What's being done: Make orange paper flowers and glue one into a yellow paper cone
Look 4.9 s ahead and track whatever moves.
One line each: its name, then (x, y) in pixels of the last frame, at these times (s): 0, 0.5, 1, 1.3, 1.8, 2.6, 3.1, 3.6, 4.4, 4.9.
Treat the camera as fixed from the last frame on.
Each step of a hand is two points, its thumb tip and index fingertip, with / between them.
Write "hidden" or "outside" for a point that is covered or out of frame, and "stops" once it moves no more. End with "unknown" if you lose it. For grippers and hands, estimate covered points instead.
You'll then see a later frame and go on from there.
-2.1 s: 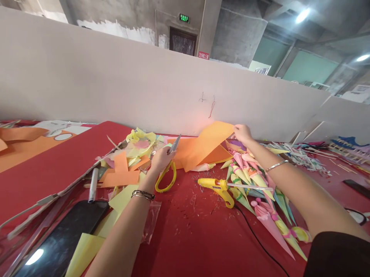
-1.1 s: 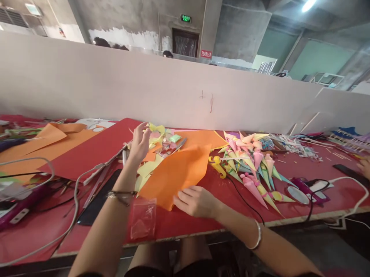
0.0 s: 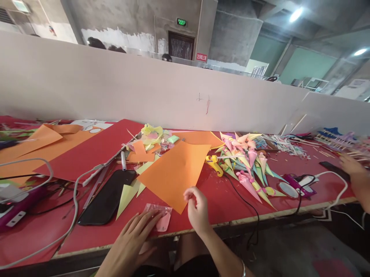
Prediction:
orange paper sheet: (175, 172) (175, 172) (175, 175) (176, 176) (188, 210) (183, 201) (187, 227) (187, 209) (187, 202) (184, 202)
small clear plastic bag: (158, 218) (157, 217) (132, 160) (136, 163) stops
left hand: (155, 245)/(165, 215) (156, 235)/(164, 212) (137, 172)/(139, 156) (155, 195)/(150, 171) (146, 241)/(176, 217) (147, 221)/(156, 208) (151, 237)/(170, 225) (163, 237)/(166, 232) (160, 216)/(155, 229) (157, 218)/(152, 225)
right hand: (191, 200)/(185, 197) (199, 201)/(199, 201) unknown

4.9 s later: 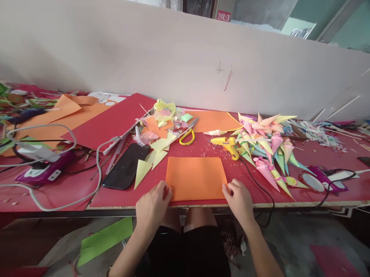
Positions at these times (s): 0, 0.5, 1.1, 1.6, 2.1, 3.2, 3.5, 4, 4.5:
left hand: (168, 189)/(164, 195) (164, 191)/(164, 182) (209, 194)/(208, 179) (207, 191)/(205, 176) (205, 190)/(205, 176) (199, 191)/(200, 176) (197, 192)/(198, 175) (196, 190)/(198, 175) (187, 190)/(189, 175)
right hand: (225, 185)/(231, 197) (223, 184)/(231, 196) (223, 182)/(226, 193) (224, 180)/(225, 190) (224, 179)/(225, 189) (227, 182)/(229, 193) (227, 181)/(229, 192) (208, 203)/(197, 193) (223, 205)/(214, 196)

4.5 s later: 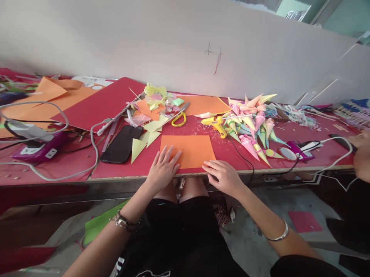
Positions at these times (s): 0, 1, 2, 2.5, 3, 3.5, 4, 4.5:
orange paper sheet: (187, 152) (188, 152) (189, 160) (184, 156) (190, 166) (202, 155) (196, 148) (187, 154)
left hand: (178, 164)/(180, 153) (156, 164)/(160, 151) (191, 153)/(180, 156) unknown
right hand: (209, 174)/(202, 168) (219, 167)/(212, 163) (197, 149)/(194, 154) (239, 135)/(232, 140) (203, 141)/(202, 146) (226, 131)/(228, 139) (222, 133)/(219, 139) (215, 144)/(213, 148)

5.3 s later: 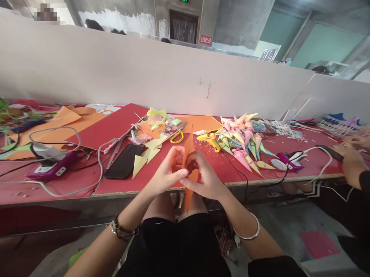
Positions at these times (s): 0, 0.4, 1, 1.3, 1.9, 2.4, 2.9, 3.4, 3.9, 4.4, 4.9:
orange paper sheet: (190, 162) (184, 157) (190, 147) (183, 156) (181, 157) (180, 162) (181, 160) (184, 166) (180, 163) stops
left hand: (189, 171)/(190, 155) (189, 170)/(185, 145) (177, 149)/(185, 157) (173, 145)/(176, 158) (177, 145)/(171, 159) (176, 144)/(175, 157) (170, 145)/(169, 146) (175, 149)/(173, 153) (174, 150)/(174, 150) stops
right hand: (180, 181)/(186, 168) (187, 171)/(184, 169) (182, 167)/(177, 159) (184, 158)/(184, 139) (197, 136)/(196, 121) (190, 131)/(188, 135) (198, 130)/(197, 139) (209, 145)/(204, 143) (186, 173)/(184, 163) (182, 163)/(181, 154) (192, 178)/(191, 167)

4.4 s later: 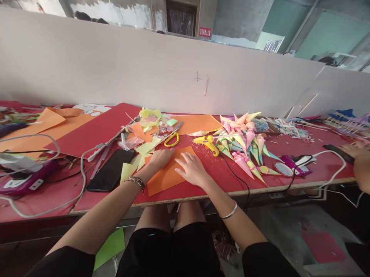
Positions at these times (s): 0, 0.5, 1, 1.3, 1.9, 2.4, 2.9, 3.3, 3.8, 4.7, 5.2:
left hand: (170, 155)/(171, 155) (170, 155)/(171, 154) (170, 155)/(172, 155) (173, 151)/(176, 149) (179, 180)/(186, 171) (165, 191)/(178, 186) (145, 212)/(156, 199) (142, 213)/(156, 200) (143, 215)/(156, 199) (144, 208)/(156, 198) (142, 208)/(155, 197)
right hand: (177, 170)/(176, 160) (187, 188)/(187, 174) (190, 195)/(189, 178) (190, 196)/(189, 179) (191, 195)/(190, 178) (191, 195)/(190, 179) (191, 195)/(190, 178) (156, 213)/(156, 195) (186, 189)/(184, 184) (180, 184)/(180, 178) (181, 183)/(185, 177)

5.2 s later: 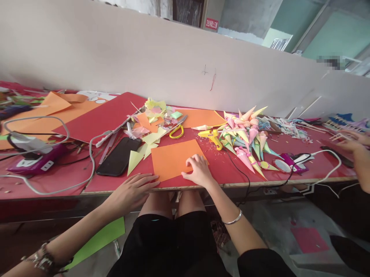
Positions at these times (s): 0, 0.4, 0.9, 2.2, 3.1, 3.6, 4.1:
orange paper sheet: (179, 159) (179, 159) (176, 162) (188, 165) (186, 157) stops
left hand: (147, 193)/(160, 184) (146, 191)/(160, 183) (163, 185)/(164, 188) (154, 134)/(144, 146) (184, 116)/(174, 128) (184, 115)/(174, 126) (182, 115)/(168, 124)
right hand: (184, 173)/(188, 167) (208, 164)/(211, 164) (187, 179)/(185, 167) (224, 145)/(219, 140) (222, 139)/(213, 143) stops

